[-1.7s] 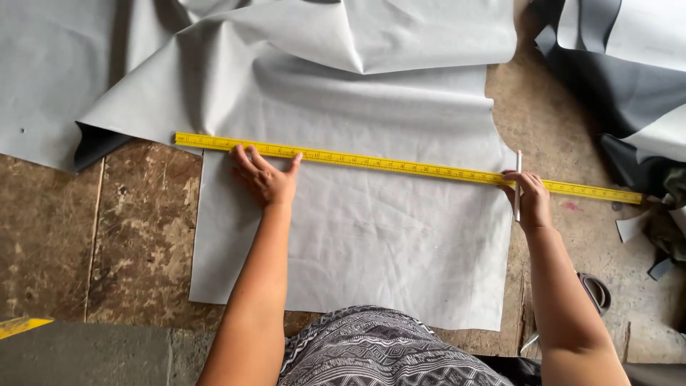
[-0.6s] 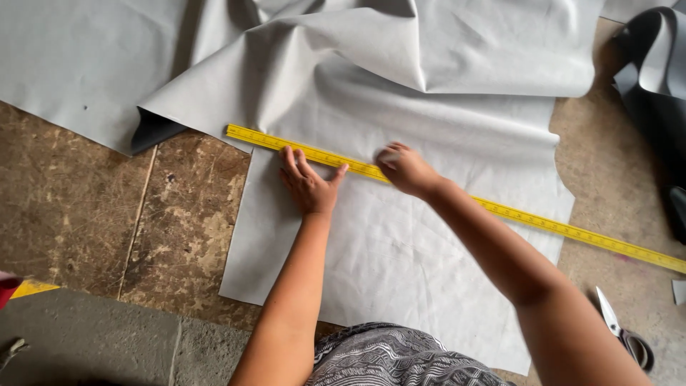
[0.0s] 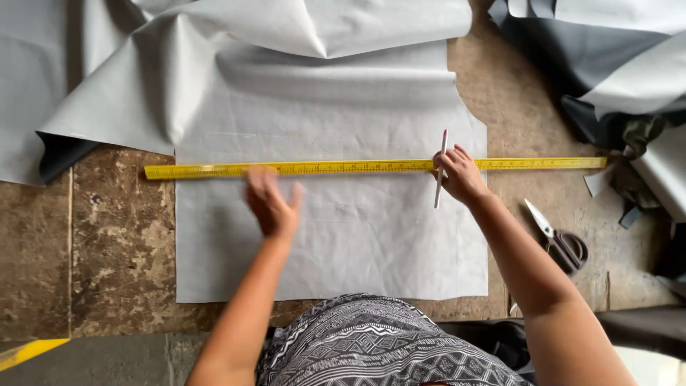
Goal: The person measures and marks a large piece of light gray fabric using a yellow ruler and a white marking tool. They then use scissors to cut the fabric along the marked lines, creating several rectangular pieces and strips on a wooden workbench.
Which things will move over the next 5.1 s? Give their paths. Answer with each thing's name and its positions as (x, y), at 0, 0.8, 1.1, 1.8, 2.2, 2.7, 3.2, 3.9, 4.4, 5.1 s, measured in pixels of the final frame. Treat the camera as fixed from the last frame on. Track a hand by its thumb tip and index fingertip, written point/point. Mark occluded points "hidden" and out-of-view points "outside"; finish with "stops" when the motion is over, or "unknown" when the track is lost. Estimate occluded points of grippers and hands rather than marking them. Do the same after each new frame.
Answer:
yellow ruler: (377, 166) (611, 215) (616, 271) stops
white marking pencil: (441, 168) (617, 231) (498, 205) stops
large dark-handled scissors: (555, 237) (555, 237) (568, 239) (567, 268) (477, 356) (473, 340) (472, 321) (473, 302) (477, 313) (468, 277)
large light gray fabric sheet: (311, 102) (311, 102) (311, 102) (324, 136) (327, 146) (325, 146) (329, 153) (329, 160) (323, 164) (325, 158)
left hand: (297, 185)/(270, 170) (445, 306)/(455, 273) (457, 298)/(461, 275) (454, 282)/(468, 274) (453, 298)/(454, 297) (455, 310)/(455, 308) (455, 328)/(455, 325) (454, 363)/(449, 360) (445, 374)/(441, 364) (417, 350)/(414, 344)
right hand: (431, 171)/(436, 164) (567, 177)/(557, 173) (560, 230)/(574, 215) (542, 274)/(553, 255) (459, 355)/(452, 350) (457, 333)/(453, 339) (446, 306)/(442, 307) (455, 280)/(453, 279) (456, 279)/(454, 276) (452, 253)/(451, 261)

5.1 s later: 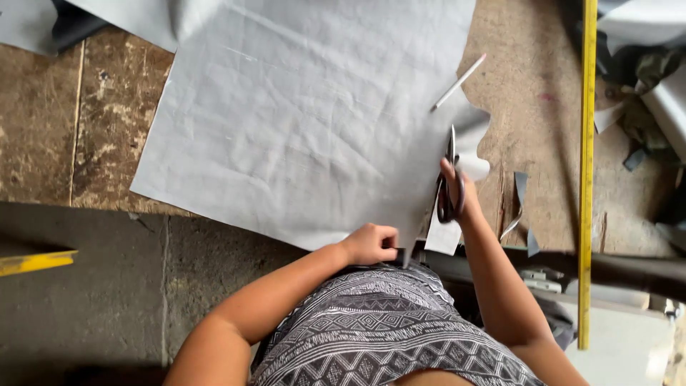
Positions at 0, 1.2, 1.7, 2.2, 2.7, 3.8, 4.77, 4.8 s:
large dark-handled scissors: (451, 172) (456, 161) (427, 150) (401, 140) (365, 126) (306, 110) (232, 83) (227, 81)
large light gray fabric sheet: (327, 86) (328, 83) (324, 72) (329, 45) (336, 34) (325, 5) outside outside
left hand: (396, 254)/(394, 249) (427, 163)/(428, 170) (429, 172)/(428, 177) (429, 178)/(429, 176) (435, 188)/(432, 192) (423, 217)/(428, 216) (420, 236)/(424, 229) (420, 236)/(424, 230)
right hand: (440, 160)/(439, 177) (453, 173)/(462, 176) (419, 164)/(423, 162) (388, 149)/(399, 154) (351, 134)/(366, 139) (287, 117)/(312, 118) (212, 90)/(243, 91) (207, 89)/(239, 90)

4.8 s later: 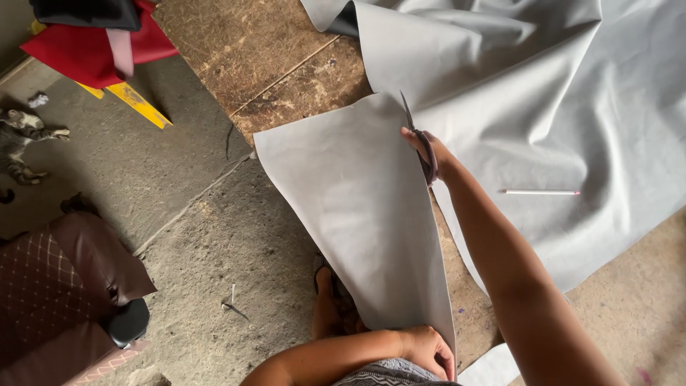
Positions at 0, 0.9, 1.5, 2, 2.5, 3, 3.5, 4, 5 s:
large dark-handled scissors: (418, 136) (431, 81) (421, 73) (410, 77) (409, 80) (404, 144) (642, 142) (482, 236) (366, 283)
large light gray fabric sheet: (514, 118) (507, 58) stops
rectangular gray fabric panel: hidden hidden hidden hidden (354, 195) (327, 197) (463, 145) (454, 145) (452, 167)
left hand: (446, 381)/(453, 378) (417, 232)/(428, 205) (421, 234)/(433, 201) (419, 231)/(432, 199) (298, 172)/(272, 161) (304, 163)/(307, 157) outside (396, 243)/(415, 212) (376, 254)/(378, 251)
right hand: (400, 129)/(418, 148) (432, 99)/(435, 94) (429, 83)/(418, 84) (415, 91)/(410, 87) (407, 98)/(404, 81) (391, 157)/(411, 136) (598, 141)/(625, 142) (479, 229)/(471, 230) (361, 271)/(350, 284)

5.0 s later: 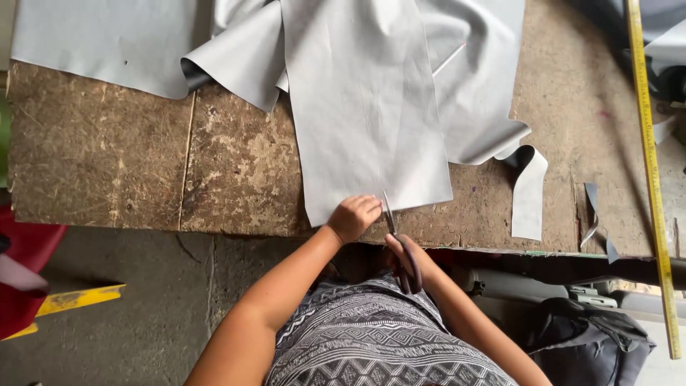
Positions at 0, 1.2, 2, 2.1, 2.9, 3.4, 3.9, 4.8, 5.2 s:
large dark-handled scissors: (397, 239) (390, 249) (379, 221) (376, 211) (367, 178) (359, 147) (352, 119) (351, 74) (344, 80)
rectangular gray fabric panel: (370, 102) (367, 137) (360, 138) (360, 143) (352, 149) (350, 151) (348, 149) (359, 143) (395, 148)
left hand: (381, 213)/(380, 210) (379, 253)/(378, 254) (367, 282)/(361, 281) (366, 287)/(362, 285) (346, 282)/(349, 272) (341, 282)/(349, 242) (338, 276)/(347, 242) (341, 276)/(349, 244) (333, 256)/(332, 241)
right hand: (385, 235)/(386, 251) (378, 243)/(379, 256) (365, 211)/(372, 227) (360, 202)/(368, 219) (355, 164)/(362, 188) (346, 133)/(354, 158) (338, 103)/(349, 131) (333, 55)/(341, 85) (330, 88)/(341, 84)

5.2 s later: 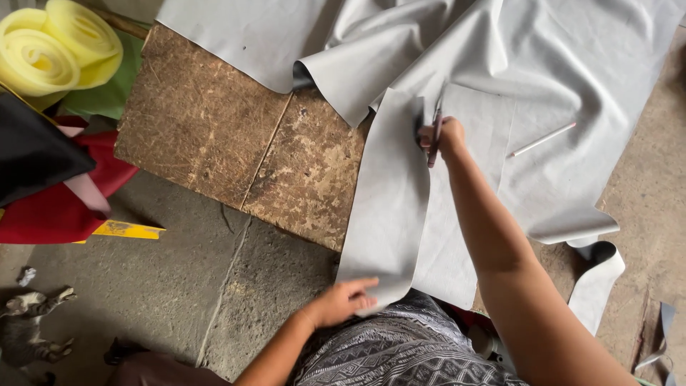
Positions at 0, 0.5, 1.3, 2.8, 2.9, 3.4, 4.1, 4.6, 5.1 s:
large dark-handled scissors: (436, 127) (564, 213) (436, 239) (436, 266) (442, 262) (447, 264) (370, 271) (406, 302) (417, 307)
wide gray fabric strip: (386, 202) (399, 192) (357, 253) (336, 304) (334, 303) (306, 318) (309, 340) (299, 384) (296, 359)
left hand: (377, 298)/(378, 279) (393, 136)/(373, 124) (338, 254)/(328, 201) (305, 266)/(290, 256) (307, 265)/(291, 254) (254, 273)/(265, 242) (288, 333)/(276, 301) (261, 364)/(276, 333) (253, 313)/(253, 296)
right hand: (420, 129)/(431, 129) (541, 207)/(561, 205) (396, 269)/(418, 227) (414, 296)/(419, 250) (416, 295)/(422, 246) (379, 304)/(413, 244) (302, 301)/(347, 249) (327, 333)/(370, 274) (334, 326)/(388, 283)

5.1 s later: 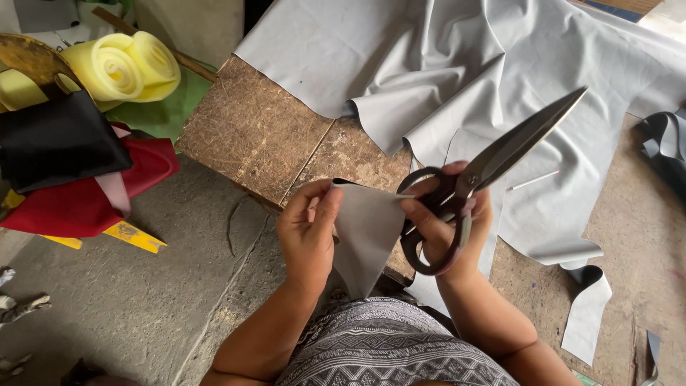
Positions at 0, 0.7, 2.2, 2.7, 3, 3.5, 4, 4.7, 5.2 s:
large dark-handled scissors: (467, 182) (434, 221) (446, 197) (461, 221) (486, 205) (470, 218) (449, 197) (436, 208) (438, 230)
wide gray fabric strip: (367, 234) (384, 259) (306, 189) (396, 219) (394, 222) (398, 249) (395, 227) (360, 231) (361, 248)
left hand: (340, 192)/(339, 184) (389, 215)/(390, 210) (291, 175)/(271, 147) (404, 228)/(405, 150) (380, 180)/(377, 169) (392, 195)/(399, 197) (397, 219)/(391, 193) (353, 213)/(338, 200) (348, 205)/(354, 201)
right hand: (402, 203)/(445, 171) (412, 250)/(425, 207) (409, 232)/(421, 192) (415, 238)/(438, 210) (448, 243)/(462, 190) (426, 230)/(466, 201) (402, 213)/(451, 179) (391, 216)/(423, 191) (405, 262)/(419, 217)

